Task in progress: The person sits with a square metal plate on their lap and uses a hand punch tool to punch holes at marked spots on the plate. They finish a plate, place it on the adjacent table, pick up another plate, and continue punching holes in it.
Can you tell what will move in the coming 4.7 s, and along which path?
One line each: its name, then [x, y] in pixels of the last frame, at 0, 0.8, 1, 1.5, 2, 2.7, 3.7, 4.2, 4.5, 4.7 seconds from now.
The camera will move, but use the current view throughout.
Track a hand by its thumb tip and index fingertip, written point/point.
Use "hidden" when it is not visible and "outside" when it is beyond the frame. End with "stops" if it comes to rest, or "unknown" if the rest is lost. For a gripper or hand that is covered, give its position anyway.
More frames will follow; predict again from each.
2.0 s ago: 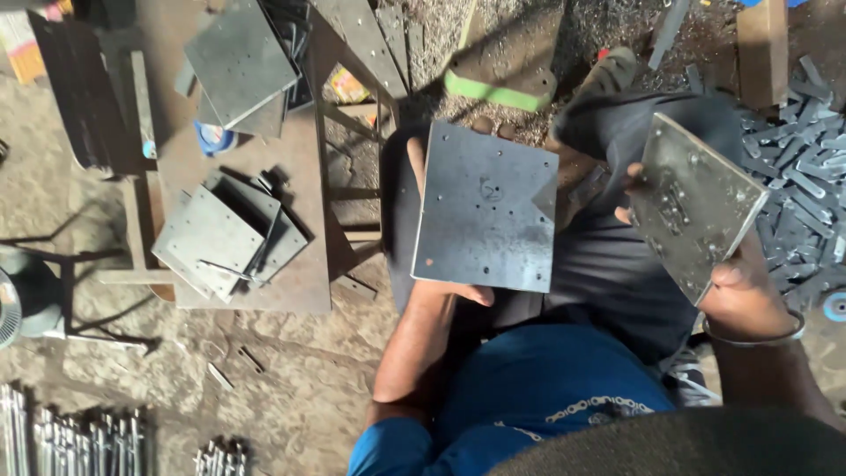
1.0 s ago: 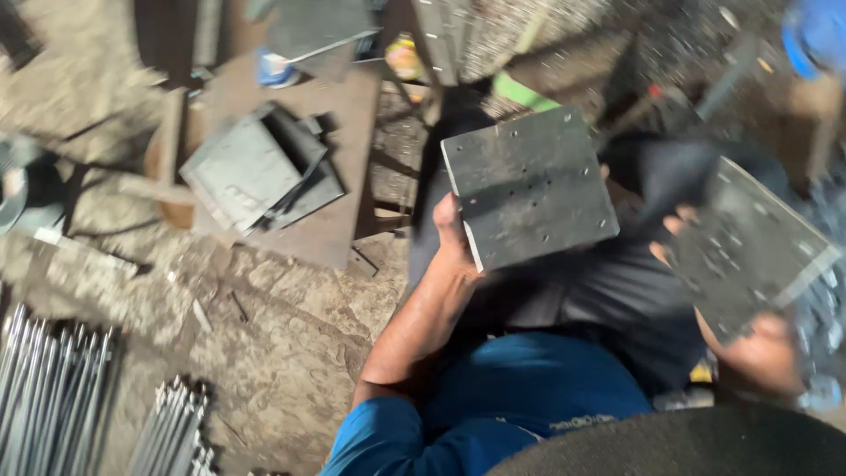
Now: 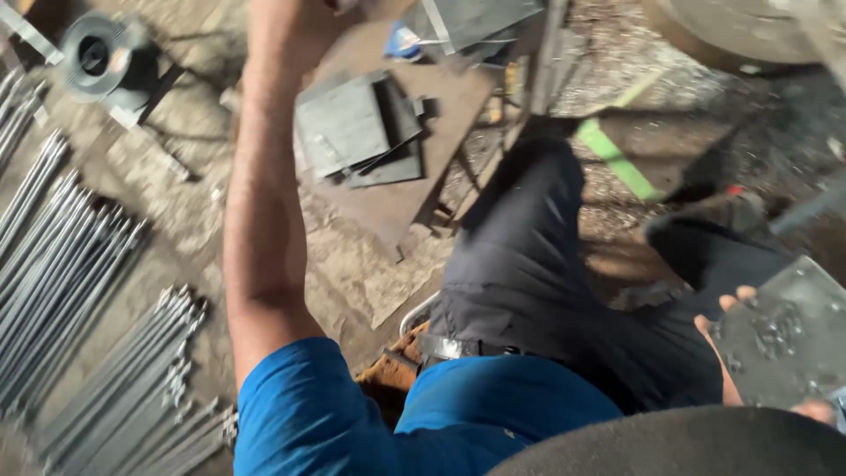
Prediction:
dark drilled square template plate: [787, 341] [765, 326] [767, 333] [760, 332] [658, 289] [621, 306] [616, 310] [602, 298] stops
square metal plate with a rust-speckled face: [341, 126] [353, 112] [364, 82] [395, 95] [617, 280] [591, 286] [583, 287] hidden hidden hidden
black and silver marker pen: hidden hidden hidden hidden [700, 310] [661, 295] [657, 309] [664, 302] stops
left hand: [375, 50]/outside [391, 158]/[371, 57] [400, 111]/[365, 26] [315, 88]/[381, 60] [605, 245]/[654, 280] [595, 264]/[647, 297] [578, 282]/[644, 305] [543, 275]/[625, 295] [542, 286]/[631, 282] [529, 273]/[624, 279]
right hand: [825, 409]/[773, 295] [791, 325]/[753, 287] [791, 328]/[756, 294] [777, 380]/[753, 279] [624, 352]/[693, 279] [591, 351]/[643, 275] [584, 357]/[641, 285] [585, 359]/[648, 275] [583, 354]/[639, 277] [586, 355]/[641, 277]

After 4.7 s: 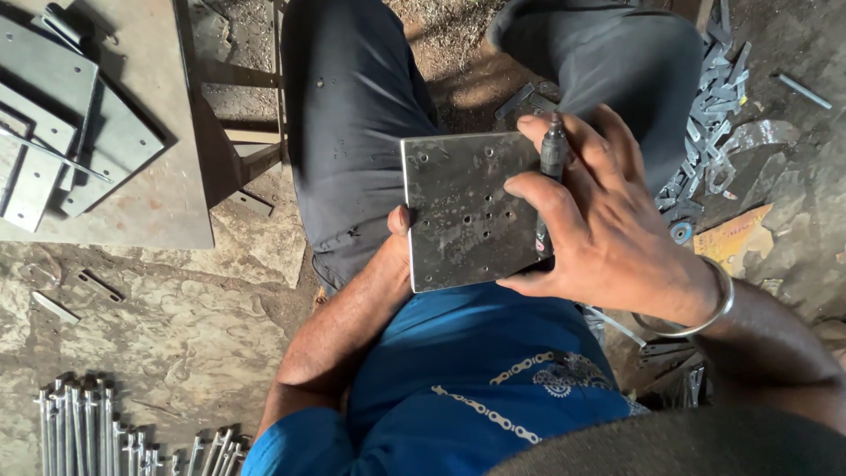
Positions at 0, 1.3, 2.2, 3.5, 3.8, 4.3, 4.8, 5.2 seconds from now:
dark drilled square template plate: [480, 212] [493, 222] [487, 221] [491, 214] [496, 214] stops
black and silver marker pen: [549, 185] [580, 241] [603, 242] [591, 243] [584, 242] [572, 257] [568, 246] [561, 249]
left hand: [398, 221]/[498, 160] [418, 228]/[508, 211] [407, 229]/[496, 197] [415, 222]/[506, 208] [422, 223]/[507, 212] [426, 220]/[513, 206] [431, 219]/[517, 207] [431, 214]/[513, 202]
right hand: [501, 283]/[514, 179] [519, 232]/[526, 211] [539, 237]/[555, 215] [527, 240]/[546, 212] [521, 237]/[540, 211] [504, 246]/[545, 226] [498, 246]/[522, 218] [498, 248]/[531, 219]

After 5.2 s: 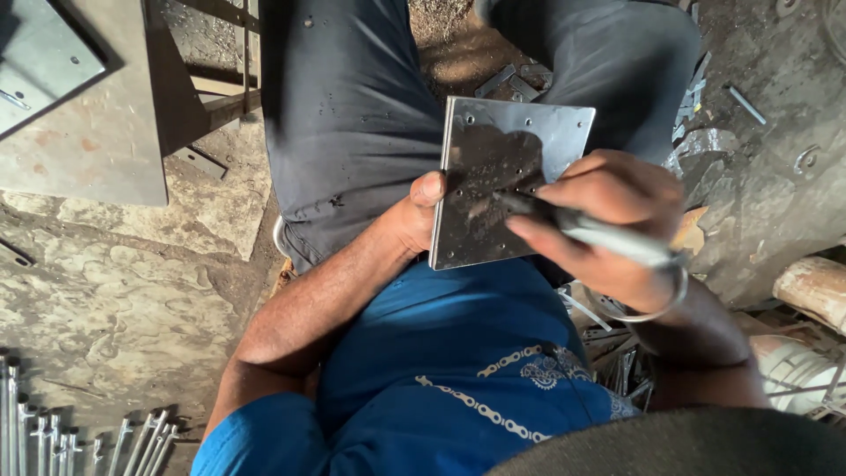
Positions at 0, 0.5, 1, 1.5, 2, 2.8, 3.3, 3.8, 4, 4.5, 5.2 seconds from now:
dark drilled square template plate: [506, 182] [506, 181] [506, 196] [493, 197] [652, 140] [731, 162] [737, 171] [730, 157] [721, 153] [667, 116] [634, 69]
square metal plate with a rust-speckled face: hidden hidden hidden hidden [487, 195] [397, 79] [359, 54] outside outside outside outside
black and silver marker pen: [588, 230] [621, 227] [628, 252] [555, 185] hidden hidden hidden hidden hidden hidden hidden
thin metal scriber rod: [9, 97] [9, 97] [9, 97] [9, 97] [9, 97] [9, 97] [9, 97] [9, 97] [9, 97] [9, 97] outside
left hand: [437, 182]/[520, 177] [426, 187]/[523, 178] [423, 192]/[533, 177] [408, 197]/[503, 172] [406, 183]/[543, 161] [239, 101]/[455, 1] [173, 96]/outside [105, 13]/outside outside outside outside
right hand: [518, 225]/[558, 196] [543, 221]/[568, 200] [551, 248]/[580, 215] [500, 295]/[545, 171] [648, 295]/[674, 110] [759, 261]/[692, 117] [759, 267]/[696, 115] [761, 254]/[689, 102] [751, 230]/[689, 94] [754, 156]/[697, 70] [664, 109]/[601, 40]

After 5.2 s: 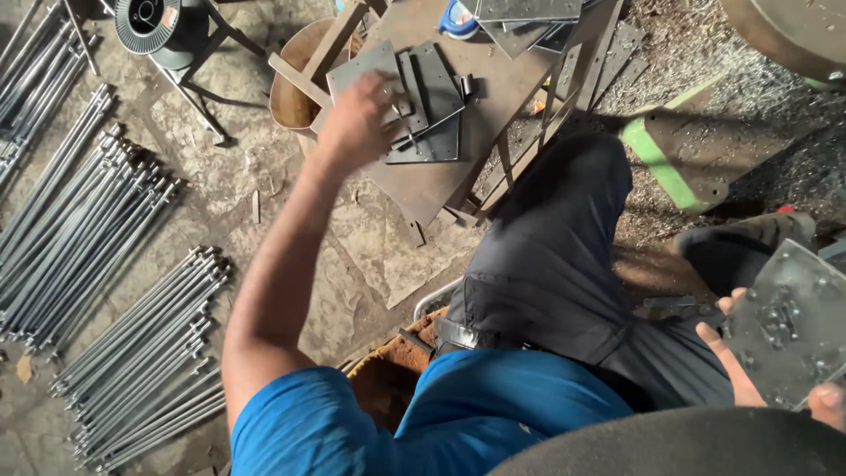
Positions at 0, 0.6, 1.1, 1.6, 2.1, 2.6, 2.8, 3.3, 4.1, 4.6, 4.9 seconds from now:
dark drilled square template plate: [791, 324] [792, 328] [784, 326] [776, 327] [719, 329] [777, 311] outside [692, 309] [660, 324] [645, 329] [642, 325]
gray square metal plate with edge holes: [364, 75] [382, 71] [393, 93] [402, 81] [605, 257] [640, 284] [612, 273] [614, 268] [649, 309] [623, 310] [620, 305]
black and silver marker pen: hidden hidden hidden hidden [799, 357] [842, 354] [813, 349] [753, 337] [719, 331] [698, 329] [698, 325]
left hand: [407, 126]/[403, 89] [390, 123]/[376, 29] [416, 146]/[389, 52] [406, 140]/[381, 37] [530, 226]/[585, 236] [633, 280]/[676, 289] [638, 229]/[642, 246] [593, 239]/[576, 262] [639, 295]/[676, 305] [621, 296]/[682, 324] [614, 299]/[677, 320]
right hand: [807, 363]/[769, 294] [812, 361]/[767, 299] [808, 371]/[770, 292] [796, 373]/[766, 292] [661, 386]/[810, 332] [695, 392]/[840, 333] [790, 421]/outside [648, 376]/[758, 314] [619, 367]/[711, 315] [613, 373]/[686, 311] [611, 366]/[687, 307]

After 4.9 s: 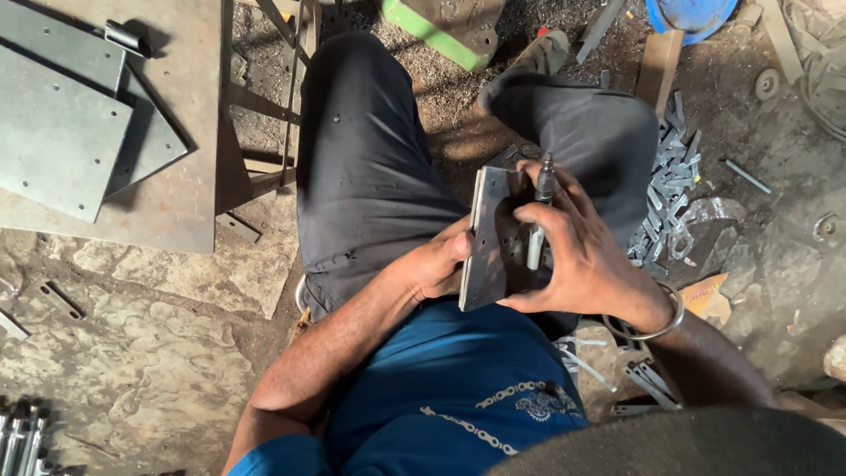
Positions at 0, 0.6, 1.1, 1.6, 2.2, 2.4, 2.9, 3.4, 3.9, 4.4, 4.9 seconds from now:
dark drilled square template plate: [500, 239] [509, 202] [490, 223] [489, 232] [494, 240] [493, 241] [491, 247] [529, 265] [542, 267] [513, 266] [481, 253]
gray square metal plate with edge holes: [471, 239] [481, 183] hidden hidden hidden hidden hidden [520, 268] [533, 257] [504, 266] hidden
black and silver marker pen: [541, 212] [551, 217] [542, 207] [535, 213] [542, 217] [543, 216] [540, 229] [575, 219] [564, 219] [553, 219] [665, 289]
left hand: [461, 241]/[525, 203] [498, 278]/[478, 137] [401, 215]/[499, 192] [412, 227]/[499, 204] [440, 238]/[529, 217] [442, 247]/[529, 215] [435, 250]/[516, 225] [511, 277]/[532, 177] [536, 287]/[523, 182] [508, 274]/[513, 187] [401, 246]/[530, 225]
right hand: [499, 292]/[523, 207] [491, 288]/[545, 191] [506, 307]/[537, 187] [505, 299]/[519, 199] [503, 295]/[520, 212] [505, 299]/[519, 213] [499, 301]/[518, 221] [518, 309]/[545, 231] [512, 320]/[532, 238] [508, 317]/[537, 230] [653, 283]/[633, 247]

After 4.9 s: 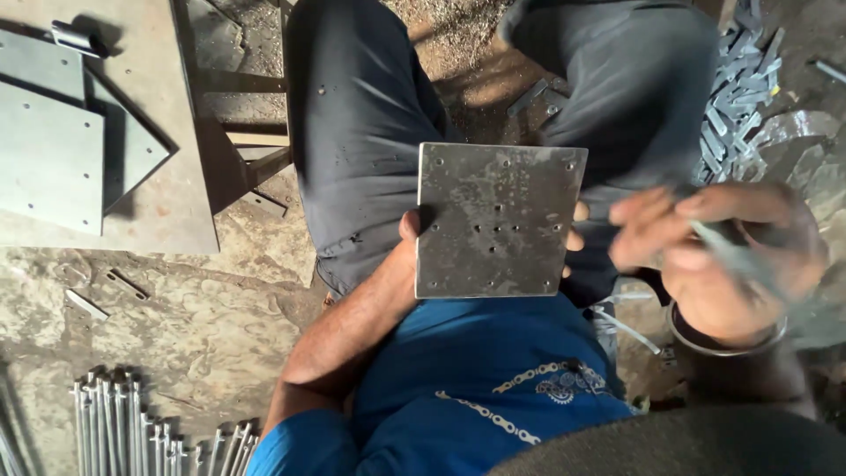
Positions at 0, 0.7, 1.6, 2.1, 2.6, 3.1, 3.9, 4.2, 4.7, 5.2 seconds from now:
dark drilled square template plate: [497, 221] [508, 227] [510, 221] [509, 215] [514, 215] [514, 216] [511, 215] [497, 220] [501, 216] [500, 212]
black and silver marker pen: [734, 258] [614, 234] [649, 241] [596, 252] [623, 251] [584, 252] [557, 257] [653, 240] [608, 254] [631, 262]
left hand: [402, 222]/[556, 179] [415, 219]/[537, 183] [412, 226]/[511, 201] [423, 221]/[522, 199] [428, 223]/[527, 208] [430, 226]/[522, 212] [431, 223]/[524, 204] [403, 223]/[533, 181] [412, 218]/[514, 182] [412, 220]/[508, 182]
right hand: [717, 251]/[690, 204] [552, 232]/[555, 206] [561, 238]/[573, 213] [530, 243]/[544, 217] [541, 243]/[563, 214] [517, 245]/[533, 216] [500, 241]/[526, 221] [573, 236]/[585, 209] [537, 242]/[557, 219] [548, 257]/[567, 231]

